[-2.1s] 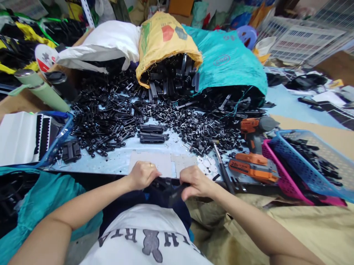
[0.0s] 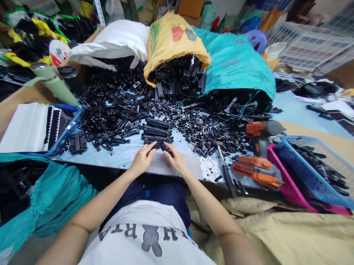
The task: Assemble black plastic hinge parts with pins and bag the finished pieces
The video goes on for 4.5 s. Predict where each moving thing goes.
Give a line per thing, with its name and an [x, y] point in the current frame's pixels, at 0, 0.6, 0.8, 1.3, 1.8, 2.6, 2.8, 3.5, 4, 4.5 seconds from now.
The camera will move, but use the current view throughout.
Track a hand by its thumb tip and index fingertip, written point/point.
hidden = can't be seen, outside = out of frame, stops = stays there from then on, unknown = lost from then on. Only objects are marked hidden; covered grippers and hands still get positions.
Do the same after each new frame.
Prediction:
black plastic hinge body: [164, 147] [167, 149] [164, 143] [163, 150] [161, 156] [152, 155] [151, 155] [149, 156] [159, 156] [159, 156]
black plastic link arm: [154, 146] [155, 144] hidden hidden hidden hidden hidden hidden [148, 165] [148, 165]
long black plastic strip: hidden hidden hidden hidden hidden [171, 169] [170, 166] [169, 160] [177, 164] [178, 165]
left hand: [154, 149]/[157, 142] [157, 147]/[160, 139] [158, 145]/[161, 137] [154, 144]/[157, 137] [159, 156]/[168, 153] [161, 158]/[163, 154] [162, 158]/[164, 155] [163, 164]/[162, 154] [168, 119]/[170, 117] [159, 129]/[157, 128]
right hand: [162, 152]/[161, 142] [166, 144]/[163, 134] [162, 147]/[160, 135] [159, 148]/[157, 135] [189, 104]/[198, 101] [175, 170]/[175, 166] [173, 168]/[175, 165] [170, 162]/[172, 160] [176, 167]/[177, 163] [191, 127]/[188, 128]

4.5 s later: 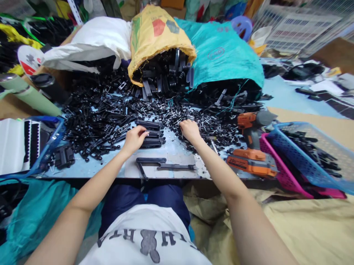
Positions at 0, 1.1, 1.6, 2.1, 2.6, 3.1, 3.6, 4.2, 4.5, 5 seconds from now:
black plastic hinge body: [151, 160] [151, 162] [154, 162] [150, 163] [144, 164] [154, 164] [156, 203] [150, 159] [144, 144] [142, 144]
black plastic link arm: [142, 171] [142, 172] [140, 164] hidden hidden hidden hidden hidden hidden hidden
long black plastic strip: [176, 167] [176, 167] [176, 168] [172, 167] [174, 167] [175, 169] [176, 207] hidden hidden hidden
left hand: [148, 132]/[146, 132] [140, 158]/[139, 159] [165, 172]/[163, 160] [153, 172]/[148, 171] [146, 168]/[143, 172] [157, 169]/[156, 162] [151, 189]/[150, 191] [157, 167]/[158, 157] [150, 150]/[152, 141] [126, 125]/[123, 121]
right hand: [182, 126]/[180, 127] [168, 162]/[162, 160] [167, 170]/[164, 157] [161, 171]/[157, 161] [140, 166]/[134, 158] [174, 173]/[183, 167] [184, 214]/[179, 197] [170, 125]/[167, 122] [171, 98]/[175, 95] [171, 93]/[173, 92]

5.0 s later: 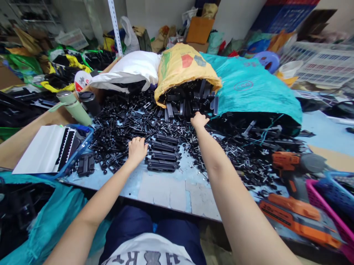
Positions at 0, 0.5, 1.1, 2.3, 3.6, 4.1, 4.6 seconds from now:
black plastic hinge body: hidden hidden hidden [180, 193] [170, 191] [167, 191] [160, 189]
left hand: [147, 144]/[145, 139] [136, 133]/[138, 131] [144, 150]/[143, 150] [148, 173]/[151, 170] [159, 180]/[161, 170] [161, 188]/[161, 173] [172, 193]/[172, 174]
right hand: [194, 118]/[196, 116] [195, 118]/[196, 116] [195, 118]/[195, 119] [189, 206]/[184, 192] [163, 184]/[162, 167] [206, 150]/[208, 143] [244, 156]/[239, 152]

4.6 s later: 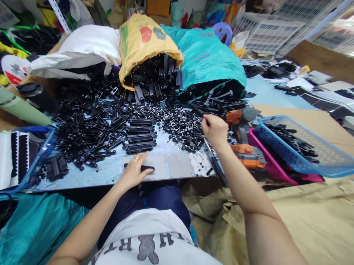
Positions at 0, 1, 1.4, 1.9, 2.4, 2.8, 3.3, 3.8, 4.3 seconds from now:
black plastic hinge body: [140, 168] [139, 167] [136, 169] [139, 167] [153, 163] [153, 163] [153, 164] [153, 163] [150, 164]
long black plastic strip: [199, 113] [162, 177] [159, 172] [162, 168] [174, 172] stops
left hand: [151, 168]/[149, 152] [155, 172]/[154, 166] [154, 178]/[152, 166] [157, 175]/[155, 162] [173, 138]/[174, 139] [135, 160]/[136, 162] [142, 162]/[144, 160] [141, 163]/[143, 157] [147, 175]/[146, 174]
right hand: [202, 120]/[199, 118] [163, 180]/[167, 176] [161, 175]/[165, 169] [164, 171]/[168, 165] [183, 152]/[182, 150] [182, 149]/[178, 146] [169, 159]/[169, 159] [168, 162]/[166, 161] [164, 165]/[163, 161]

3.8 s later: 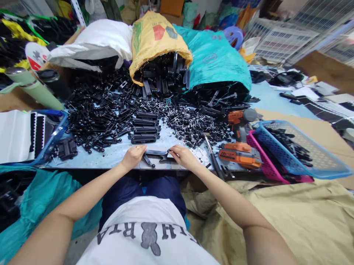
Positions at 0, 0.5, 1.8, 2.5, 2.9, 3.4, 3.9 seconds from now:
black plastic hinge body: [156, 153] [153, 153] [144, 154] [154, 155] [155, 155] [157, 155] [166, 202]
long black plastic strip: [173, 160] [173, 160] [173, 160] [173, 160] [172, 162] [173, 161] [173, 197]
left hand: [145, 151]/[148, 146] [151, 162]/[150, 161] [151, 162]/[147, 164] [147, 162]/[143, 164] [163, 165]/[163, 154] [160, 162]/[159, 154] [159, 181]/[162, 173]
right hand: [170, 153]/[168, 152] [166, 155]/[165, 152] [148, 155]/[141, 149] [149, 157]/[143, 150] [168, 164]/[167, 153] [170, 165]/[178, 160] [173, 186]/[159, 177]

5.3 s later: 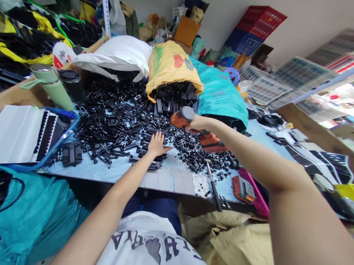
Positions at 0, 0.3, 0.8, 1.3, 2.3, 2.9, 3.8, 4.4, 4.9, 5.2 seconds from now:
orange cordless drill: hidden [170, 115] [165, 118] [168, 129] [157, 149] [171, 140] [189, 130] [190, 145] [189, 155] [190, 162]
left hand: [172, 148]/[163, 135] [172, 148]/[163, 135] [172, 149]/[163, 135] [171, 164]/[160, 147] [169, 164]/[161, 151] [164, 146]/[159, 136] [160, 141]/[159, 134] [163, 168]/[157, 151] [157, 170]/[155, 154] [156, 171]/[155, 154]

